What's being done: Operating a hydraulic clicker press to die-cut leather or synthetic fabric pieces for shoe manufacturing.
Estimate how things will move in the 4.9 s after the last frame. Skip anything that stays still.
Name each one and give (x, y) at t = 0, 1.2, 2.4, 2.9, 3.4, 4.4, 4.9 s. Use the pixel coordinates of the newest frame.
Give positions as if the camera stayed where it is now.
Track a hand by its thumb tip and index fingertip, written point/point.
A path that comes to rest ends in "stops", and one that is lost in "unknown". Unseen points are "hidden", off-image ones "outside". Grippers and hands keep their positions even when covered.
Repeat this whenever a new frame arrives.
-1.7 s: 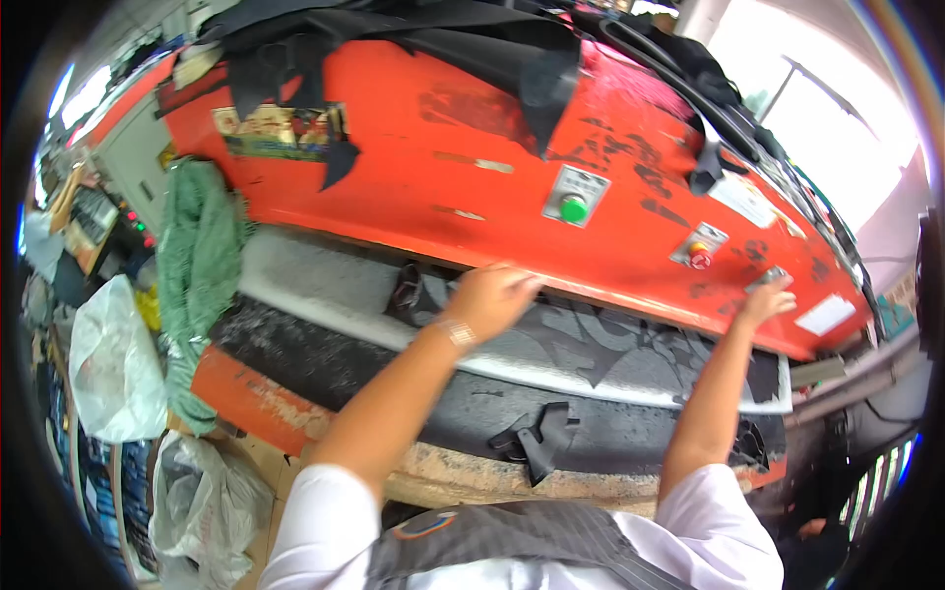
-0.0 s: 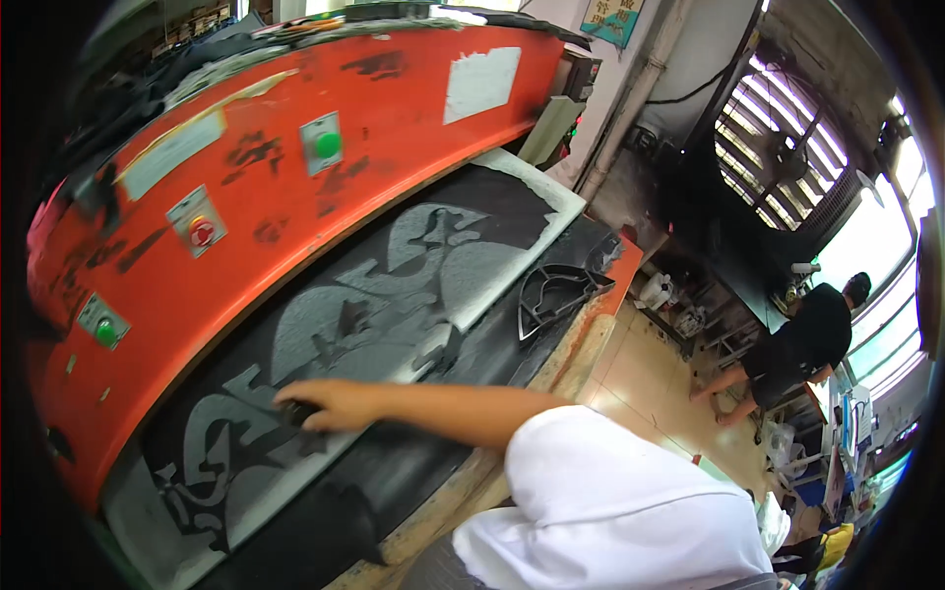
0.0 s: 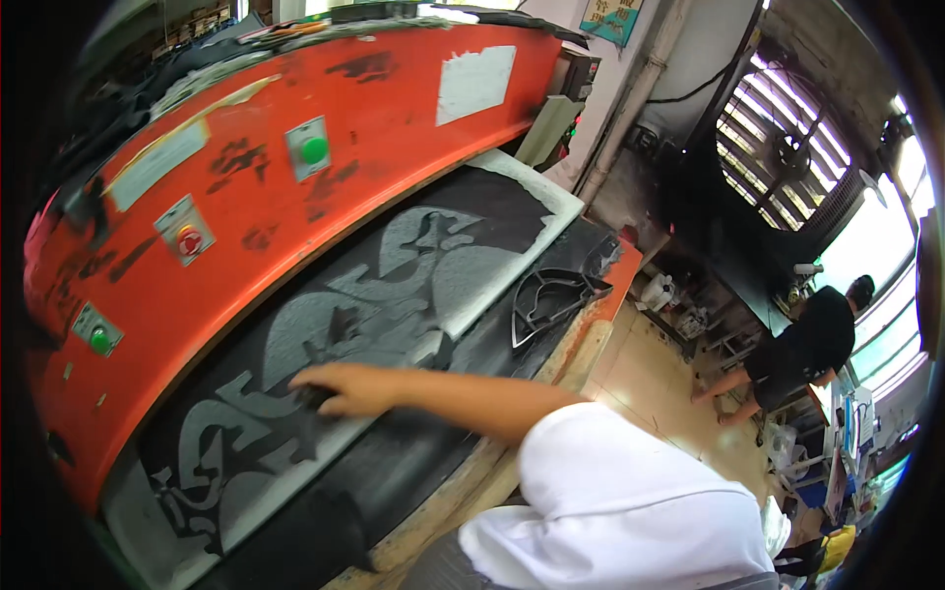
small oval metal cutting die: (313, 395) (494, 234) (487, 215) (494, 225) (524, 229) (519, 222) (519, 222)
left hand: outside (445, 528)/(447, 533) (506, 444)/(502, 448) (518, 463)/(517, 477) (521, 461)/(522, 476) (494, 457)/(484, 470) (503, 476)/(496, 498)
right hand: (322, 417)/(291, 384) (496, 260)/(493, 229) (556, 401)/(539, 383) (488, 230)/(484, 223) (535, 268)/(507, 233) (608, 106)/(610, 107) (604, 99)/(606, 100)

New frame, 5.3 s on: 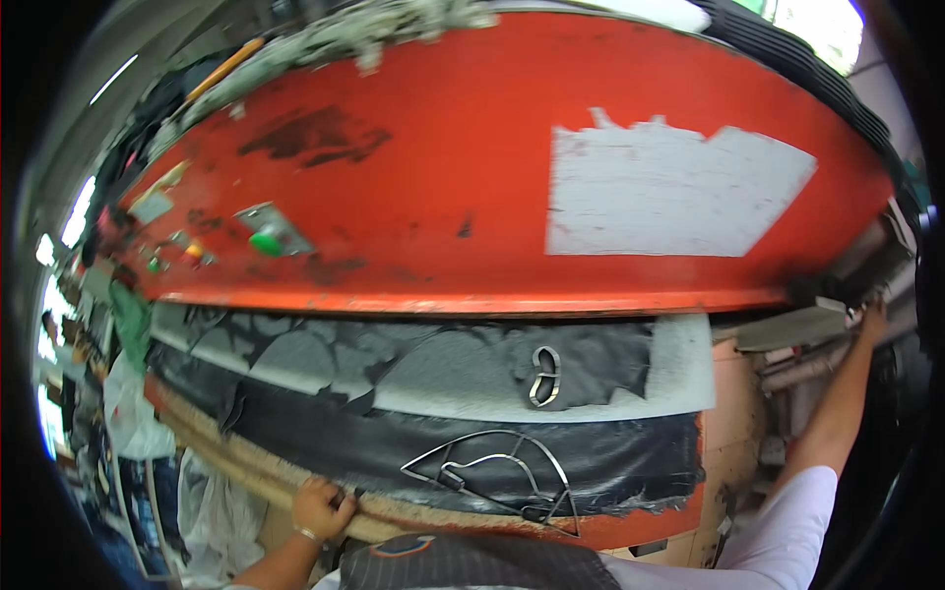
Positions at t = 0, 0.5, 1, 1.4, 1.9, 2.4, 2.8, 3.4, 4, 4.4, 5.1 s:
small oval metal cutting die: (545, 376) (545, 376) (545, 376) (545, 376) (545, 376) (545, 376) (545, 376) (606, 347) (562, 380) stops
left hand: (351, 502)/(336, 506) (362, 498)/(347, 504) (381, 508)/(366, 512) (216, 278)/(182, 272) (156, 245)/(140, 242) (379, 447)/(380, 438) (387, 436)/(379, 438) (379, 493)/(363, 496) (337, 423)/(338, 431) (173, 244)/(151, 242) (385, 436)/(378, 434)
right hand: (870, 298)/(875, 288) (882, 311)/(884, 308) (900, 340)/(906, 346) (354, 303)/(388, 247) (287, 234)/(312, 213) (426, 476)/(432, 449) (482, 392)/(516, 381) (584, 367)/(614, 334) (605, 395)/(647, 338) (314, 269)/(346, 229) (442, 466)/(446, 445)

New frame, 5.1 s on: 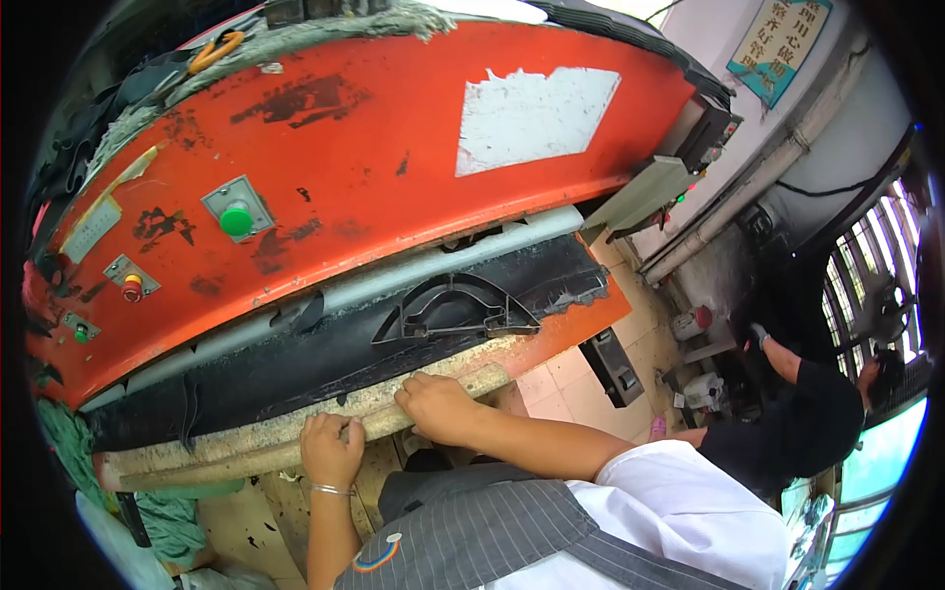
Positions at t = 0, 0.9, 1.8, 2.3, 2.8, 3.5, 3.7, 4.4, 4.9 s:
small oval metal cutting die: (455, 243) (477, 346) (473, 263) (467, 250) (467, 250) (467, 250) (465, 238) (484, 244) (482, 215)
small oval black leather cutouts: hidden hidden (413, 422) hidden hidden (367, 484) (369, 491) (388, 494) hidden
left hand: (355, 423)/(349, 427) (463, 391)/(456, 365) (415, 411)/(403, 410) (154, 349)/(145, 345) (243, 419)/(246, 434) (384, 478)/(377, 482) (385, 484)/(379, 487) (401, 484)/(391, 489) (153, 339)/(148, 335)
right hand: (416, 427)/(408, 404) (478, 391)/(476, 373) (476, 294)/(478, 257) (367, 313)/(372, 250) (358, 438)/(363, 407) (434, 305)/(460, 267) (452, 255)/(466, 230) (488, 278)/(498, 244) (377, 277)/(392, 216)

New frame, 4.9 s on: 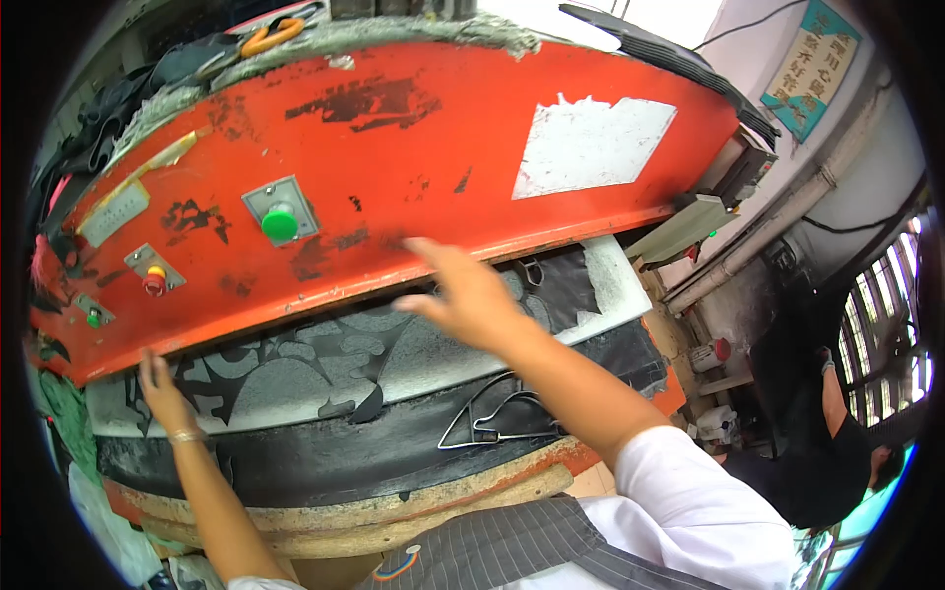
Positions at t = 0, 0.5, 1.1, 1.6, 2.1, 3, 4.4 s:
small oval metal cutting die: (532, 273) (532, 273) (532, 273) (529, 247) (542, 271) hidden (550, 262)
small oval black leather cutouts: hidden hidden (368, 507) (393, 490) (403, 495) hidden (364, 503)
left hand: (152, 356)/(147, 349) (260, 454)/(263, 456) (392, 500)/(380, 506) (415, 481)/(399, 492) (425, 487)/(410, 494) (89, 367)/(87, 354) (375, 495)/(371, 497)
right hand: (402, 308)/(418, 241) (387, 466)/(389, 431) (434, 395)/(444, 377) (519, 276)/(529, 248) (544, 312)/(547, 292) (266, 301)/(275, 265) (545, 291)/(549, 259)

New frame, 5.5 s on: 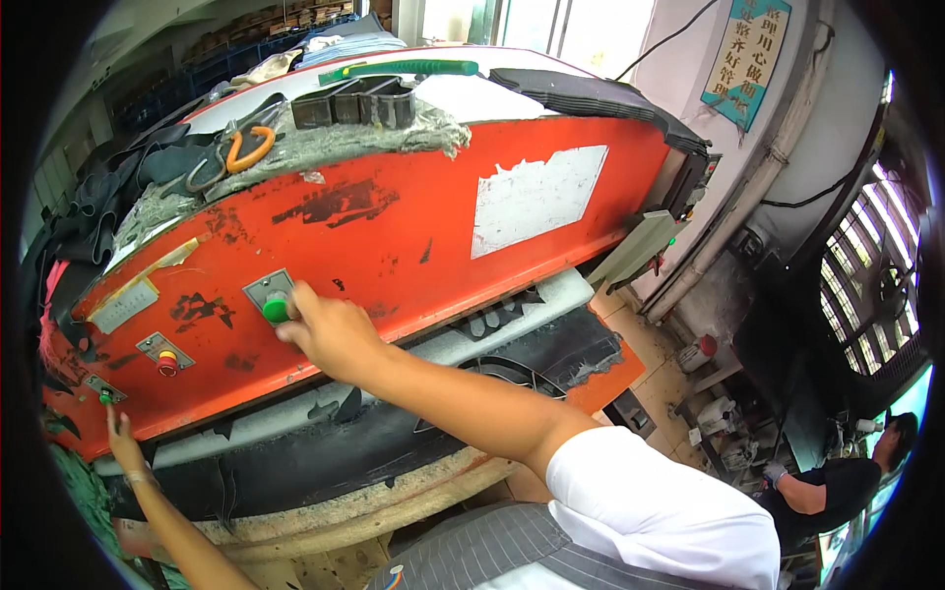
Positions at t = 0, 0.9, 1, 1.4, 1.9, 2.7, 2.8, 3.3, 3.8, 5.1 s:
small oval metal cutting die: hidden (538, 316) (546, 315) (558, 300) (532, 300) (537, 295) (537, 295) (537, 295) (537, 295) (542, 274)
small oval black leather cutouts: hidden (402, 532) (407, 537) (406, 550) (411, 550) (402, 552) (401, 552) (394, 553) (410, 543) (383, 526)
left hand: (120, 418)/(109, 408) (408, 527)/(404, 526) (413, 531)/(409, 529) (411, 543)/(408, 542) (418, 541)/(413, 537) (168, 430)/(157, 425) (114, 418)/(101, 417) (405, 545)/(401, 533) (425, 533)/(421, 530) (393, 513)/(398, 517)
right hand: (285, 343)/(299, 318) (520, 347)/(535, 318) (531, 334)/(539, 307) (549, 303)/(546, 289) (525, 336)/(526, 292) (402, 368)/(400, 302) (310, 359)/(317, 310) (463, 546)/(452, 517) (475, 419)/(483, 394) (536, 306)/(542, 272)

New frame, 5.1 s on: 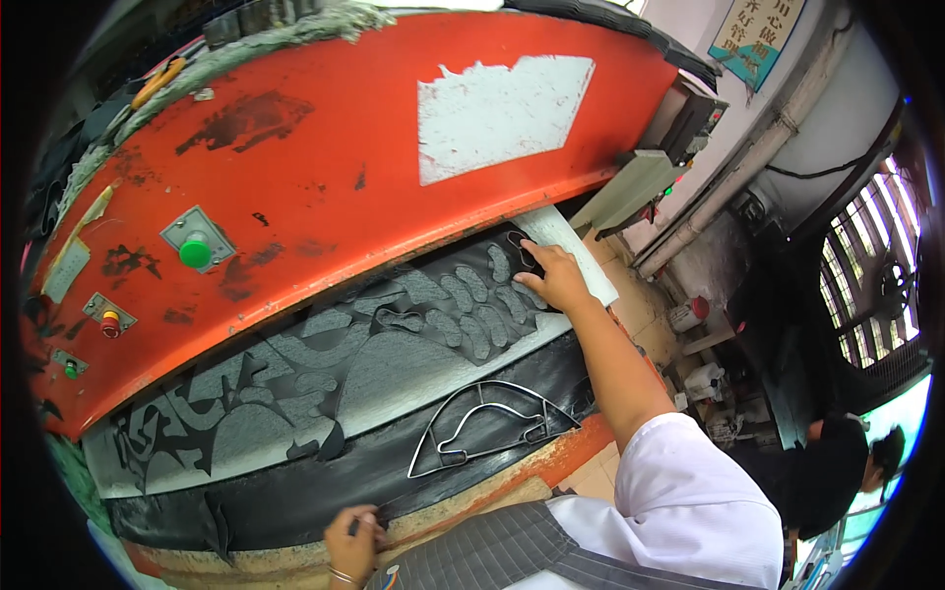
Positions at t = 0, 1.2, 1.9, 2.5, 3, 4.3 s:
small oval metal cutting die: (524, 251) hidden (567, 282) (638, 348) hidden (380, 540)
small oval black leather cutouts: (354, 525) (393, 530) (287, 559) hidden hidden hidden
stack of curved black leather pieces: (216, 528) (216, 528) (273, 589) (361, 553) outside hidden
left hand: (363, 513)/(369, 513) (382, 513)/(381, 498) (304, 549)/(277, 546) (386, 547)/(358, 535) outside/(410, 586) outside
right hand: (518, 281)/(526, 241) (484, 539)/(472, 513) (567, 259)/(579, 238) (627, 318)/(620, 299) (419, 572)/(404, 568) (396, 480)/(376, 472)

